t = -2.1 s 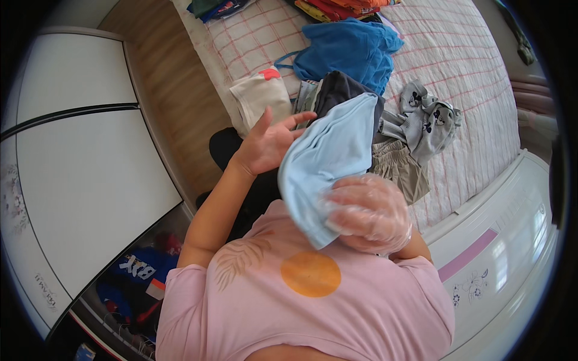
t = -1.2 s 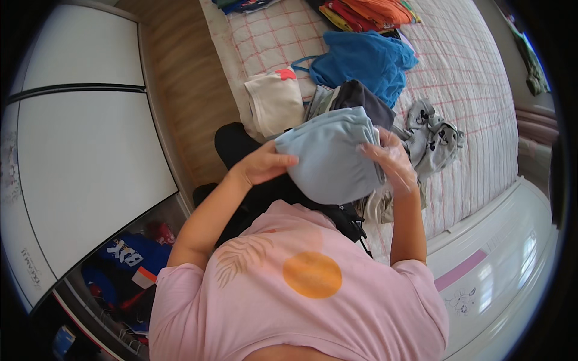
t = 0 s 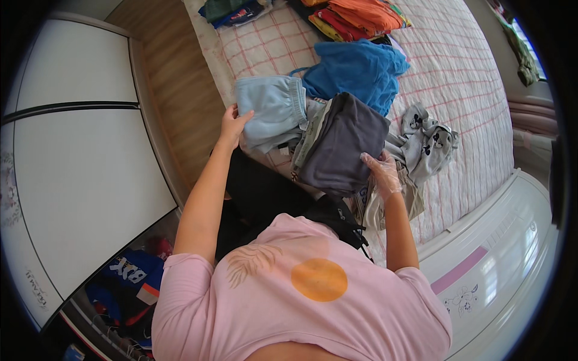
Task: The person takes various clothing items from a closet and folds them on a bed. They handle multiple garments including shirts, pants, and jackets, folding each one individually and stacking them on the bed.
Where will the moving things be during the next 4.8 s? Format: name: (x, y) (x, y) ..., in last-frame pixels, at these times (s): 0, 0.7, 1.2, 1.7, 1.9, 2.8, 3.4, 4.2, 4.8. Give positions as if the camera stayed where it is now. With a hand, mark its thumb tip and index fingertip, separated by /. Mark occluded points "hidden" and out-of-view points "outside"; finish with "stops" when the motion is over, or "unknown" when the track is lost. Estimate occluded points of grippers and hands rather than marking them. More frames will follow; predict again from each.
light blue folded pants: (271, 110) (300, 91) stops
dark gray folded garment: (343, 144) (280, 201) (227, 168) (231, 172) (228, 175) (227, 148) (265, 117) (263, 93) (263, 93)
plain white pants: (316, 129) (316, 129) (341, 134) (395, 126) (397, 122) (339, 148) (342, 146) (311, 140) (291, 141)
left hand: (253, 111)/(243, 105) (246, 205)/(257, 170) (207, 186)/(213, 169) (204, 185)/(215, 170) (200, 187)/(214, 172) (199, 157)/(214, 147) (247, 119)/(242, 105) (318, 139)/(318, 128) (228, 126)/(240, 118)
right hand: (364, 153)/(367, 146) (319, 237)/(318, 209) (333, 174)/(334, 150) (416, 137)/(406, 127) (428, 137)/(415, 126) (340, 178)/(338, 162) (361, 149)/(374, 135) (328, 143)/(323, 136) (362, 140)/(366, 137)

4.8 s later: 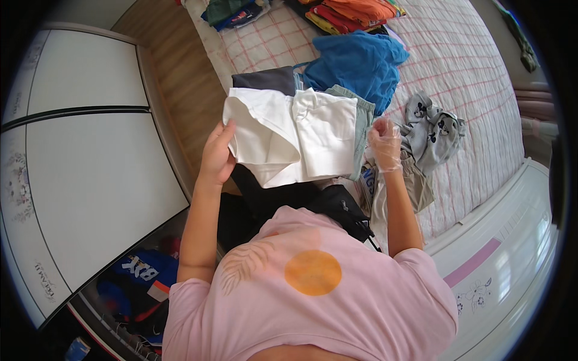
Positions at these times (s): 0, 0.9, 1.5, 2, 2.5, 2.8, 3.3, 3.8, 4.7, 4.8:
plain white pants: (294, 134) (313, 136) (322, 135) (323, 139) (301, 134) (330, 135) (331, 135) (330, 136) (365, 134) (378, 126)
left hand: (230, 120)/(242, 113) (256, 134)/(261, 135) (274, 159)/(274, 170) (248, 150)/(255, 140) (230, 140)/(229, 123) (288, 144)/(290, 113) (294, 167)/(309, 141) (280, 145)/(274, 141) (348, 169)/(356, 148) (330, 161)/(335, 145)
right hand: (364, 130)/(368, 127) (388, 131)/(377, 121) (399, 138)/(390, 135) (400, 145)/(395, 136) (378, 144)/(373, 140) (379, 144)/(376, 138) (380, 146)/(377, 139) (381, 150)/(380, 138) (380, 144)/(374, 131) (394, 135)/(389, 123)

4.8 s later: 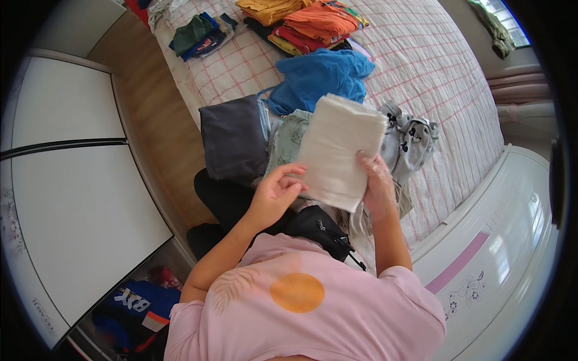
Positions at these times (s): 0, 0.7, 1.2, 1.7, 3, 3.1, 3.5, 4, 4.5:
plain white pants: (340, 151) (224, 71) stops
mint green patterned pants: (289, 140) (289, 140) (298, 153) (281, 186) (130, 188) (129, 192) (152, 224) (148, 168) (148, 169)
left hand: (297, 188)/(301, 171) (228, 194)/(230, 189) (272, 174)/(266, 161) (270, 195)/(272, 178) (68, 186)/(85, 178) (70, 187)/(87, 179) (120, 121)/(142, 117) (48, 99)/(70, 84) (49, 103)/(72, 94)
right hand: (360, 153)/(355, 141) (290, 77)/(295, 70) (329, 137)/(335, 126) (315, 158)/(315, 141) (382, 48)/(377, 40) (381, 48)/(375, 38) (256, 32)/(238, 16) outside outside

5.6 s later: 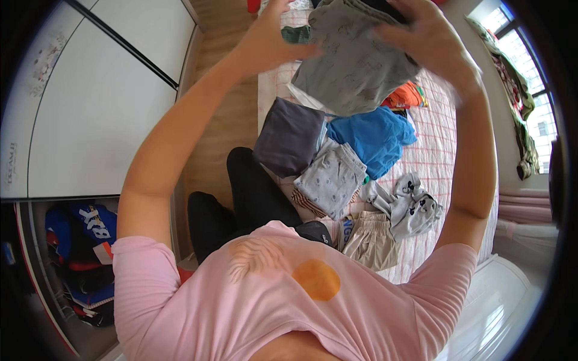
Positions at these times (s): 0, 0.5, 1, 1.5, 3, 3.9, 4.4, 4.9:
mint green patterned pants: (354, 59) (321, 190) (320, 195) (319, 195) (334, 148) outside stops
left hand: (320, 21)/outside (289, 219)/(312, 215) (297, 215)/(299, 205) (301, 197)/(300, 186) (222, 179)/(223, 175) (226, 185)/(228, 182) (268, 184)/(270, 181) (296, 195)/(297, 190)
right hand: (375, 30)/outside (312, 246)/(302, 224) (327, 234)/(316, 219) (339, 179)/(342, 164) (330, 111)/(327, 95) (308, 6)/(299, 11) (374, 189)/(374, 185) (347, 174)/(355, 165)

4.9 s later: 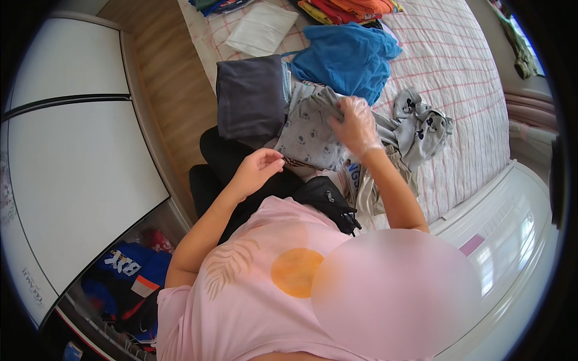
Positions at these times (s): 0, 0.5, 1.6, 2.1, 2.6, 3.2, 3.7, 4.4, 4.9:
gray paw-print pants: (312, 126) (307, 150) (297, 164) (201, 91) (225, 90) (193, 6) hidden hidden hidden
white printed pants with orange cuffs: hidden hidden hidden (316, 126) (316, 126) (316, 126) (317, 126) (312, 165) (312, 166)
left hand: (283, 164)/(283, 155) (294, 188)/(294, 161) (278, 202)/(274, 177) (90, 166)/(88, 154) (129, 93)/(145, 80) (122, 149)/(125, 139) (232, 165)/(235, 161) (298, 204)/(302, 185) (294, 195)/(282, 178)
right hand: (334, 118)/(340, 104) (311, 187)/(309, 158) (329, 105)/(335, 92) (416, 52)/(415, 49) (345, 18)/(337, 5) outside (333, 104)/(330, 81) (329, 123)/(340, 113) (317, 142)/(315, 129)

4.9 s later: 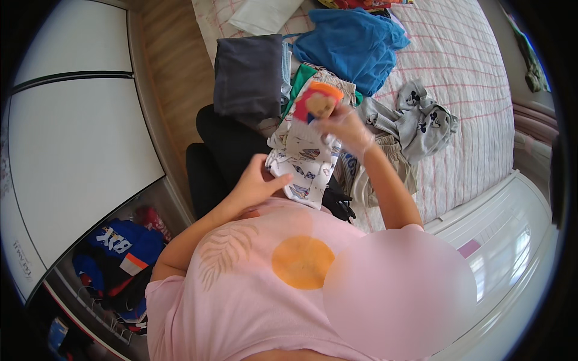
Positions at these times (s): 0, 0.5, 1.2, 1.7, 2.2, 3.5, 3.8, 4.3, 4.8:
white printed pants with orange cuffs: (307, 149) (309, 139) (233, 91) (201, 106) hidden hidden hidden hidden hidden
green and gray pants: (300, 83) (300, 83) (300, 83) (300, 83) (300, 83) (376, 105) (296, 105) (279, 78) hidden
left hand: (287, 176)/(276, 159) (262, 190)/(264, 174) (97, 171)/(101, 158) (156, 128)/(195, 98) (127, 143)/(133, 136) (311, 145)/(315, 113) (294, 106)/(304, 98) (241, 91)/(249, 83) unknown
right hand: (314, 124)/(314, 110) (338, 92)/(340, 76) (420, 45)/(412, 40) (198, 130)/(186, 81) unknown

